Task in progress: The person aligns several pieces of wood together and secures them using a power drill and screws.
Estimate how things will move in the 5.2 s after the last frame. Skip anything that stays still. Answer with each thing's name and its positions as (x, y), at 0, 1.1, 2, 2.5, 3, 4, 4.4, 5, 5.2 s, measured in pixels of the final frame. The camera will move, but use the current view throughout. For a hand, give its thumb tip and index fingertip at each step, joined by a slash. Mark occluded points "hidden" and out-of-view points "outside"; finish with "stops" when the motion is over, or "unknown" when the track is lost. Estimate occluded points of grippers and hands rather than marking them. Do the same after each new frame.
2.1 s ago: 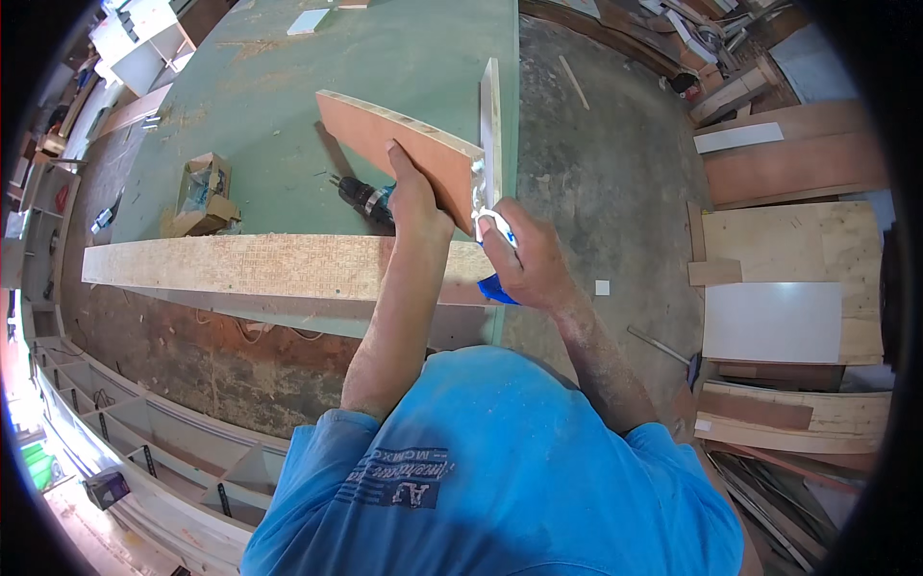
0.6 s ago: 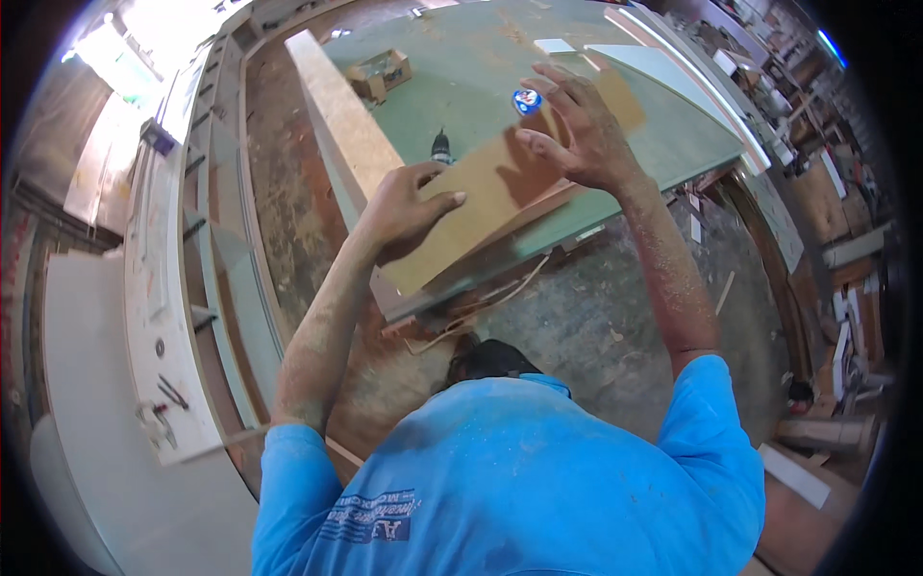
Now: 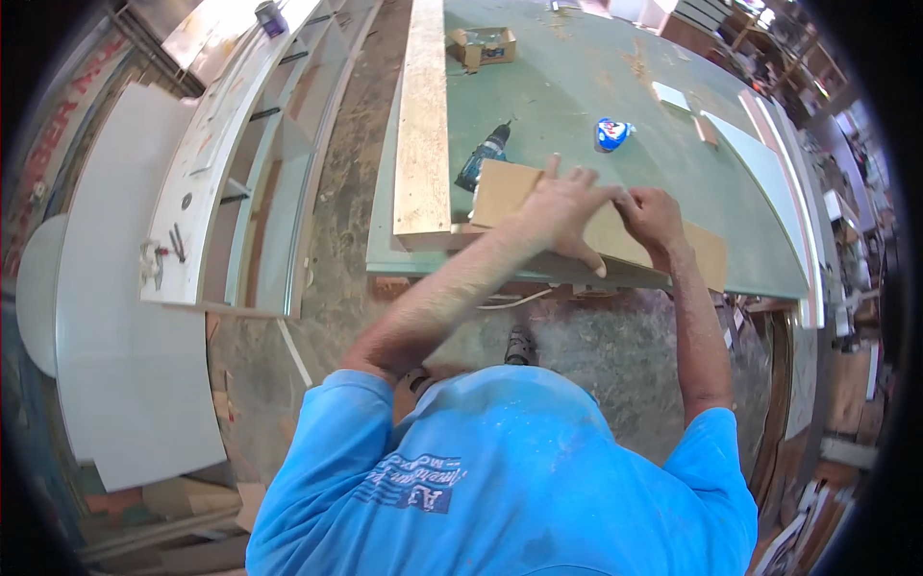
short brown plywood board: (603, 225) (566, 210) (564, 210) (557, 205) (573, 209) (566, 216) (567, 220) (569, 210) (573, 212)
left hand: (595, 262)/(610, 182) (555, 242)/(548, 177) (554, 240)/(543, 178) (541, 234)/(534, 177) (545, 234)/(541, 178) (451, 246)/(440, 199) (458, 246)/(449, 208) (557, 191)/(528, 190) (562, 182)/(532, 181)
right hand: (611, 192)/(629, 210) (557, 182)/(579, 198) (554, 181)/(576, 196) (627, 160)/(627, 162) (668, 231)/(662, 231) (673, 231)/(669, 233) (676, 231)/(672, 233) (679, 235)/(676, 232) (678, 239)/(677, 233)

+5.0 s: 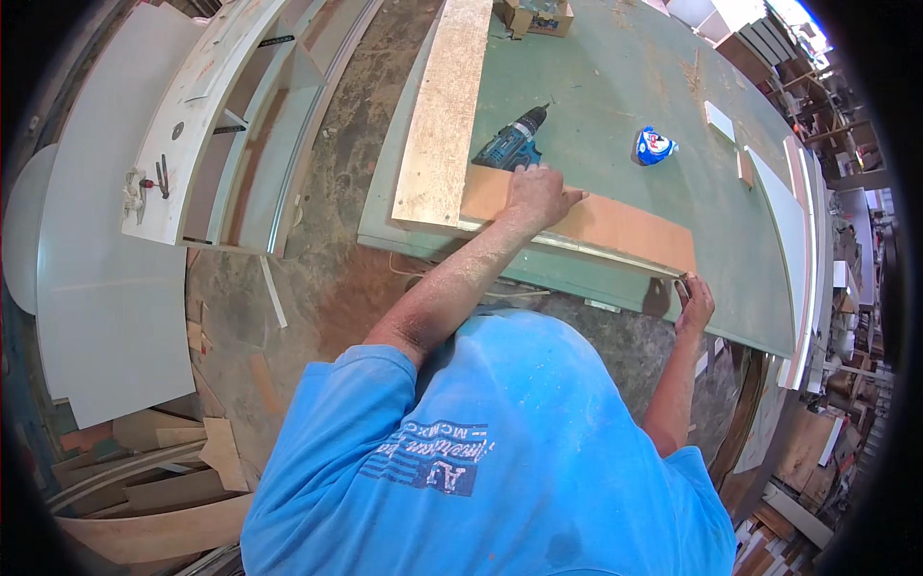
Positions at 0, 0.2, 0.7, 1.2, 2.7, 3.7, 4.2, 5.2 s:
short brown plywood board: (588, 217) (593, 221) (588, 223) (590, 226) (574, 218) (586, 224) (602, 232) (585, 232)
left hand: (584, 199)/(551, 187) (593, 193)/(559, 180) (588, 198)/(554, 184) (588, 199)/(554, 185) (491, 235)/(518, 169) (507, 215)/(519, 182) (534, 213)/(523, 201) (540, 227)/(542, 211)
right hand: (693, 275)/(690, 269) (690, 278)/(691, 270) (688, 282)/(689, 275) (688, 274)/(702, 268) (563, 255)/(554, 226) (522, 225)/(530, 235) (534, 238)/(526, 257) (457, 232)/(475, 251)

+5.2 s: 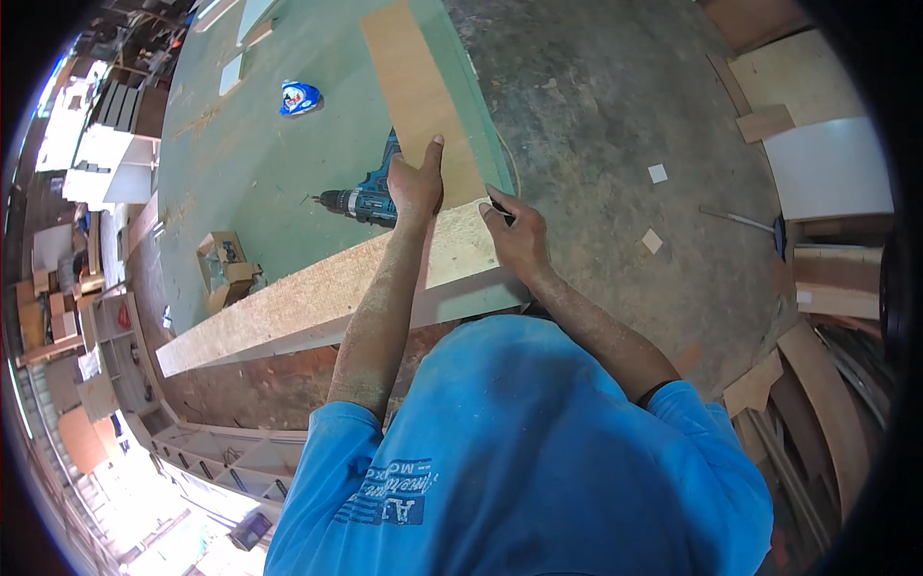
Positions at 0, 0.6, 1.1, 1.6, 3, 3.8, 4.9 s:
left hand: (439, 139)/(420, 150) (441, 138)/(412, 156) (443, 143)/(414, 163) (442, 149)/(414, 163) (437, 154)/(415, 160) (431, 144)/(410, 156) (283, 202)/(279, 199)
right hand: (486, 206)/(493, 185) (484, 194)/(487, 184) (481, 195)/(485, 190) (483, 209)/(491, 196) (482, 209)/(486, 198) (493, 186)/(498, 184) (486, 191)/(493, 187)

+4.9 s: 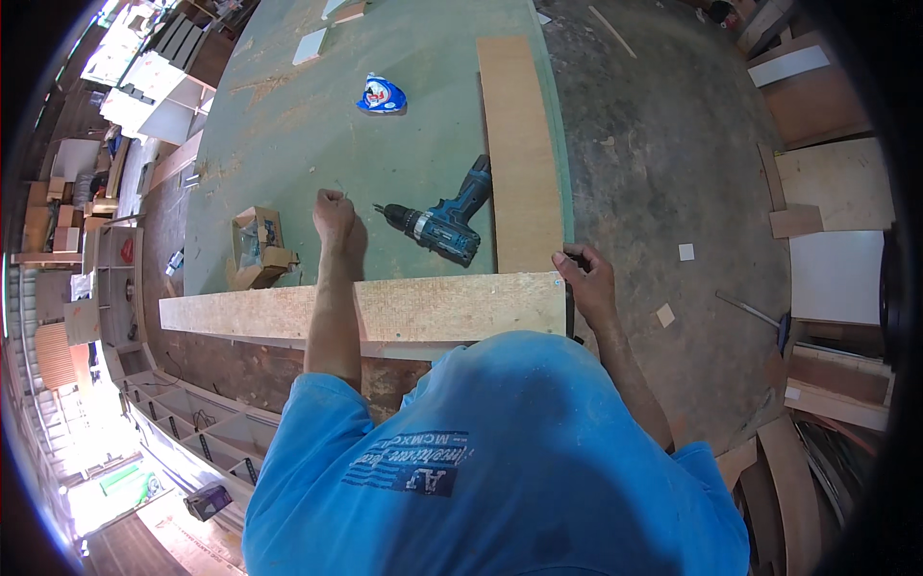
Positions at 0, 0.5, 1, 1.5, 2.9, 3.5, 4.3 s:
blue cordless drill: (441, 229) (441, 229) (441, 229) (444, 231) (688, 282) (689, 282) (704, 284)
small metal screw: (333, 194) (575, 217) (583, 237) hidden (585, 238) stops
left hand: (341, 198)/(338, 194) (573, 223)/(575, 215) (578, 243)/(580, 234) (583, 247)/(581, 236) (578, 244)/(581, 238) (574, 243)/(581, 238) (563, 233)/(576, 212)
right hand: (557, 256)/(561, 252) (564, 259)/(569, 248) (609, 203)/(608, 196) (492, 205)/(467, 197) (666, 320)/(670, 288) (666, 319)/(668, 291) (683, 324)/(685, 293)

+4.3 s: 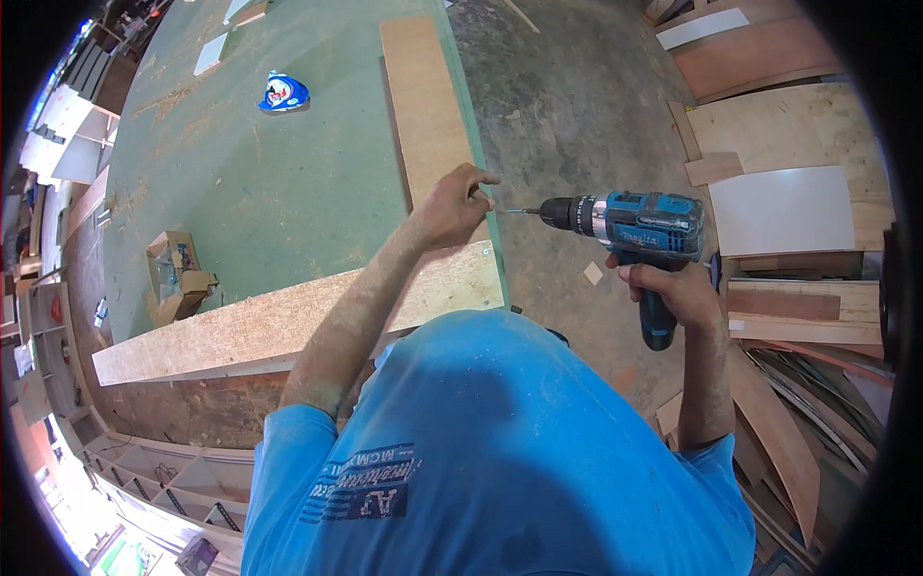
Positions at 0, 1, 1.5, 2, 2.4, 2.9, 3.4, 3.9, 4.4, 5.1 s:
blue cordless drill: (642, 228) (593, 213) (591, 213) (589, 208) (587, 207) (579, 202) (575, 202) (574, 204) (573, 202) (555, 196)
left hand: (482, 204)/(492, 181) (499, 205)/(502, 184) (498, 207)/(503, 184) (500, 206)/(502, 184) (499, 206)/(502, 185) (497, 205)/(502, 183) (501, 206)/(505, 188) (498, 207)/(504, 186) (497, 207)/(503, 186) (481, 183)/(481, 172)
right hand: (625, 272)/(621, 241) (598, 267)/(589, 230) (594, 264)/(588, 229) (594, 262)/(585, 225) (590, 261)/(584, 225) (586, 261)/(579, 236) (582, 259)/(579, 241) (583, 262)/(579, 244) (585, 258)/(580, 241) (570, 242)/(562, 210)

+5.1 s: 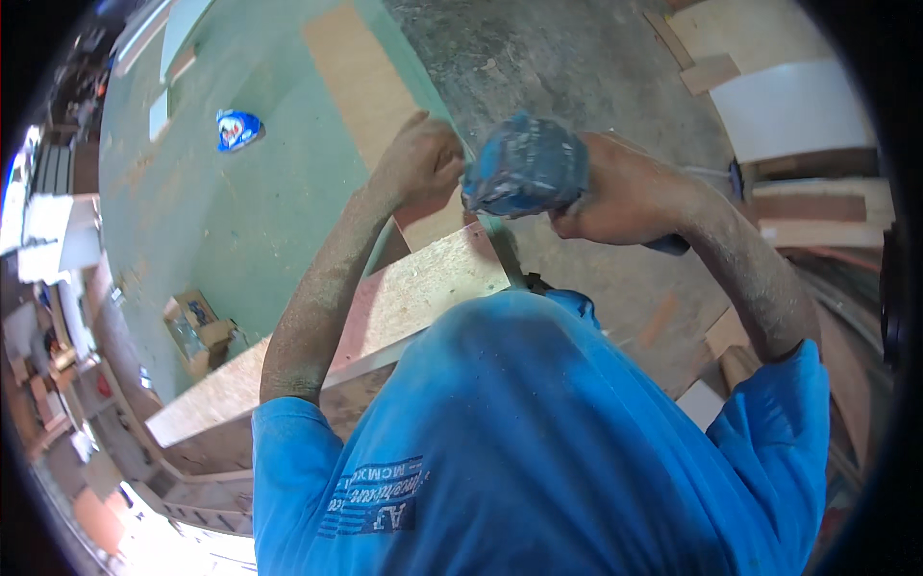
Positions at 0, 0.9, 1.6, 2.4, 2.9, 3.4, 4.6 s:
short brown plywood board: (381, 109) (381, 109) (381, 109) (381, 109) (381, 109) (405, 114) (412, 122)
blue cordless drill: (526, 170) (539, 178) (545, 175) (547, 177) (551, 176) (575, 183) (584, 187)
left hand: (457, 159)/(455, 148) (461, 190)/(462, 180) (464, 193)/(480, 180) (476, 230)/(489, 208) (462, 181)/(442, 112) (392, 107)/(397, 122) (405, 113)/(400, 111)
right hand: (557, 217)/(542, 180) (564, 240)/(556, 192) (576, 226)/(565, 196) (577, 228)/(565, 195) (587, 229)/(577, 203) (586, 239)/(574, 212) (581, 246)/(571, 216)

